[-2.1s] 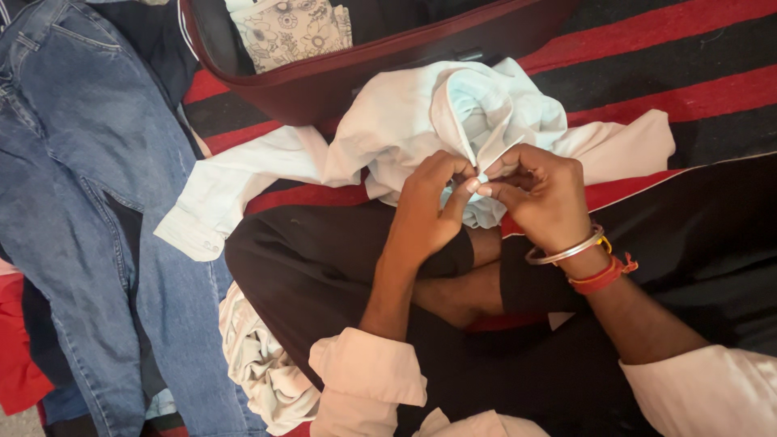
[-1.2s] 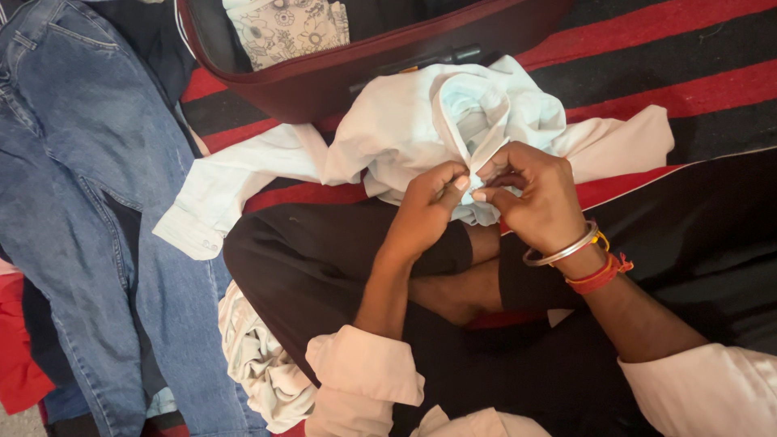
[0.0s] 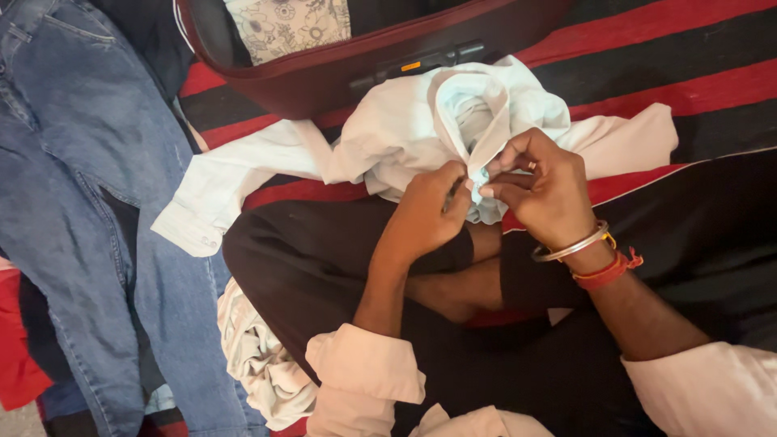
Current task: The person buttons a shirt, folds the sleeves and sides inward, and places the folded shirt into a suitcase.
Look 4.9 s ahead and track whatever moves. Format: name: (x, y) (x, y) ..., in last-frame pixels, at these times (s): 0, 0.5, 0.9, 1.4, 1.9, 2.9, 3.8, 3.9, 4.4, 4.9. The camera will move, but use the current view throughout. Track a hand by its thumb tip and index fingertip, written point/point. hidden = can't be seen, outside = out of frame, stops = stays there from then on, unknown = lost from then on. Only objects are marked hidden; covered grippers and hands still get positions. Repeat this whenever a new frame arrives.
white long-sleeved button-up shirt: (435, 131) (436, 133) (439, 131) (435, 131) (442, 125) (643, 214) (490, 258) (489, 293) (511, 294) (476, 261)
left hand: (471, 184)/(464, 185) (476, 191)/(477, 194) (474, 192)/(473, 186) (480, 178)/(483, 168) (458, 171)/(453, 145) (519, 336)/(547, 248) (285, 290)/(253, 241) (297, 317)/(271, 261) (315, 274)/(305, 254) (244, 152)/(239, 147)
right hand: (492, 185)/(503, 162) (492, 192)/(512, 164) (489, 199)/(493, 181) (500, 176)/(505, 140) (520, 158)/(519, 133) (665, 150)/(654, 112) (676, 262)/(665, 236) (667, 254)/(655, 222) (612, 246)/(619, 194) (555, 220)/(538, 176)

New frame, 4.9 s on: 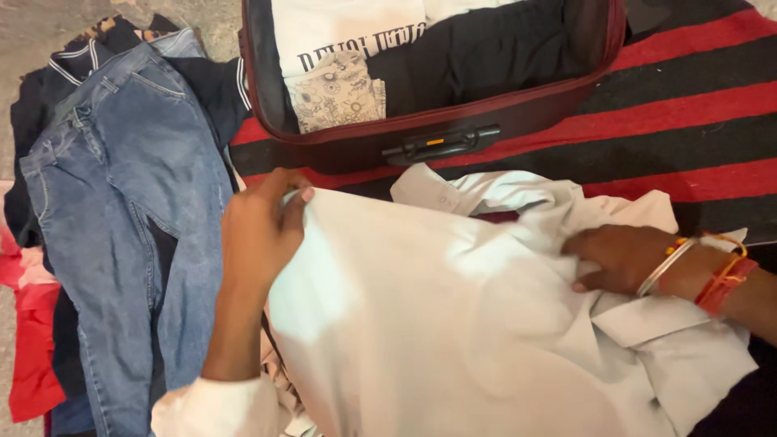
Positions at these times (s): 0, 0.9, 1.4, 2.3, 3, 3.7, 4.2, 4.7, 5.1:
white long-sleeved button-up shirt: (492, 310) (494, 299) (491, 318) (486, 282) (480, 281) (484, 269) (504, 278) (514, 246) (497, 257)
left hand: (302, 191)/(299, 187) (450, 187)/(460, 171) (354, 366)/(368, 316) (288, 175)/(278, 175) (418, 232)/(404, 210) (368, 151)/(370, 140) (629, 125)/(640, 66) outside (458, 213)/(444, 193)
right hand: (567, 281)/(553, 240) (602, 299)/(556, 288) (626, 226)/(617, 224) (658, 143)/(660, 128) (580, 272)/(562, 225) (732, 214)/(734, 185) (641, 174)/(645, 153) (667, 92)/(687, 88) (645, 108)/(650, 101)

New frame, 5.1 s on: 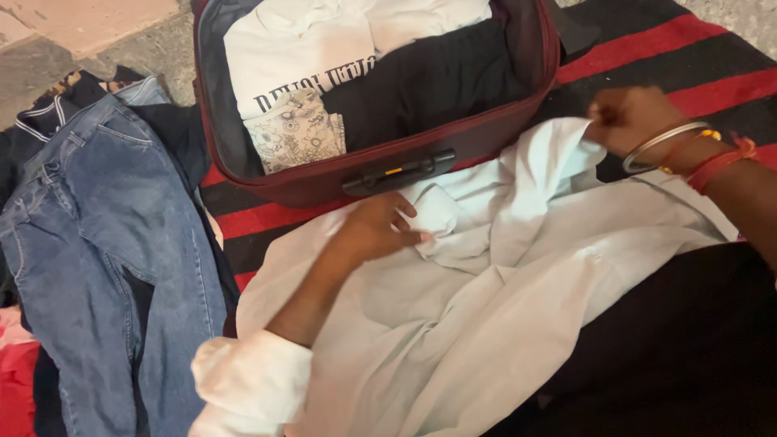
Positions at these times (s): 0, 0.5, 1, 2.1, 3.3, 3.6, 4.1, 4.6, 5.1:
white long-sleeved button-up shirt: (467, 279) (468, 282) (465, 286) (450, 284) (441, 293) (441, 296) (447, 298) (453, 286) (453, 284)
left hand: (424, 239)/(411, 220) (416, 235)/(429, 219) (332, 224)/(348, 219) (263, 213)/(274, 189) (264, 237)/(261, 225) (276, 251)/(278, 238) (293, 257)/(293, 231) (312, 217)/(303, 209) (297, 212)/(289, 217)
right hand: (590, 127)/(594, 120) (621, 124)/(612, 112) (616, 118)/(611, 113) (597, 133)/(607, 114) (588, 196)/(590, 182) (575, 222)/(574, 217) (525, 190)/(533, 179) (549, 145)/(575, 139) (547, 164)/(577, 138)

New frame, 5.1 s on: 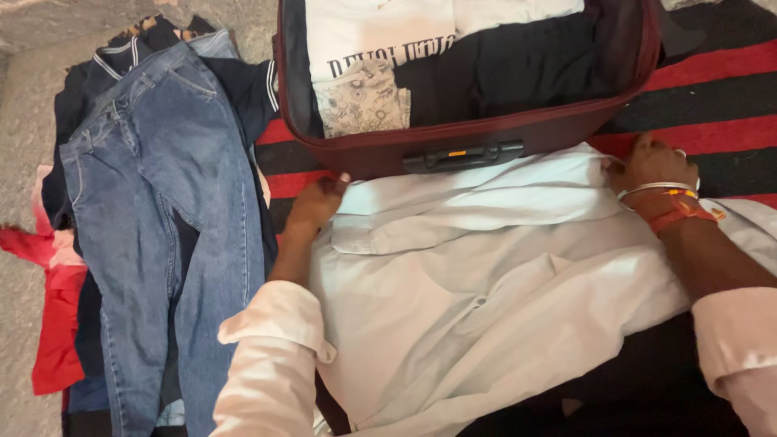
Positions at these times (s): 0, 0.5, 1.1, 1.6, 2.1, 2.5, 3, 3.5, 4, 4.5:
white long-sleeved button-up shirt: (492, 273) (496, 273) (499, 277) (494, 273) (497, 270) (510, 272) (510, 273) (513, 271) (512, 275) (508, 268)
left hand: (348, 178)/(337, 184) (343, 191)/(333, 172) (363, 238)/(361, 206) (336, 195)/(344, 177) (340, 225)/(353, 211) (373, 223)/(360, 194) (342, 192)/(336, 196) (356, 220)/(348, 212) (345, 186)/(339, 186) (401, 223)/(386, 192)
right hand: (610, 165)/(647, 143) (557, 190)/(587, 142) (558, 212)/(554, 201) (580, 175)/(582, 164) (560, 190)/(564, 176) (582, 202)/(571, 161) (620, 183)/(634, 140) (634, 202)/(651, 179) (617, 190)/(632, 155) (566, 199)/(562, 170)

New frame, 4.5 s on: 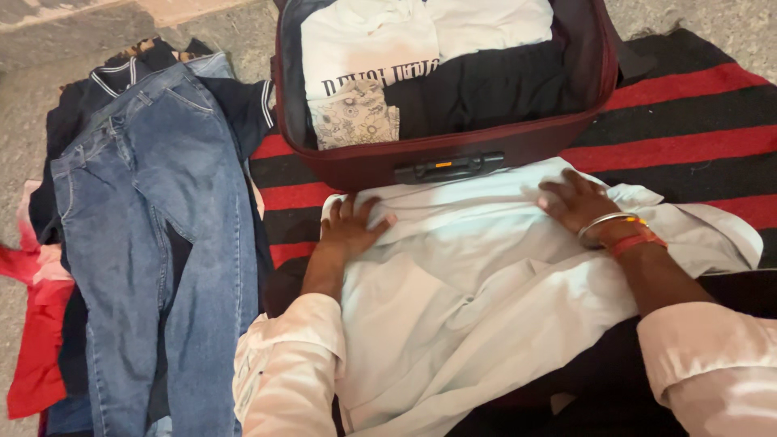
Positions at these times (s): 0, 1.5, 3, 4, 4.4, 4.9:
white long-sleeved button-up shirt: (492, 277) (475, 301) (493, 259) (491, 245) (496, 252) (506, 261)
left hand: (389, 234)/(374, 205) (344, 257)/(343, 229) (368, 213)/(370, 191) (361, 290)/(327, 258) (353, 345)/(345, 330) (326, 361)/(313, 343)
right hand: (545, 210)/(540, 184) (571, 241)/(570, 229) (522, 219)/(543, 165) (520, 291)/(498, 256) (551, 329)/(537, 312) (604, 389)/(590, 361)

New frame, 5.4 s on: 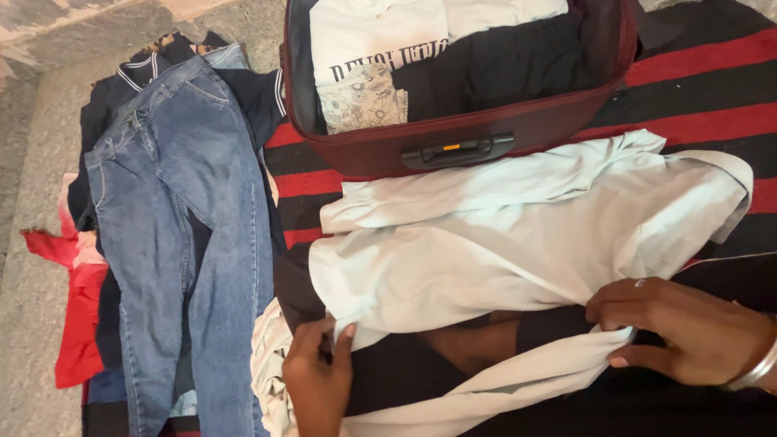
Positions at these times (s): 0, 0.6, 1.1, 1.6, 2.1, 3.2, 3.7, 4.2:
white long-sleeved button-up shirt: (510, 243) (501, 240) (497, 237) (506, 246) (498, 247) (500, 236) (497, 228) (493, 226)
left hand: (349, 329)/(334, 324) (305, 351)/(293, 354) (418, 396)/(427, 375) (378, 420)/(393, 393) (334, 401)/(352, 357) (301, 265)/(317, 241) (292, 298)/(318, 261) (373, 316)/(382, 279)
right hand: (625, 364)/(600, 332) (634, 367)/(627, 345) (661, 349)/(624, 297) (684, 253)/(679, 252) (694, 266)/(706, 259) (644, 233)/(653, 229) (645, 230)/(656, 220) (618, 277)/(575, 248)

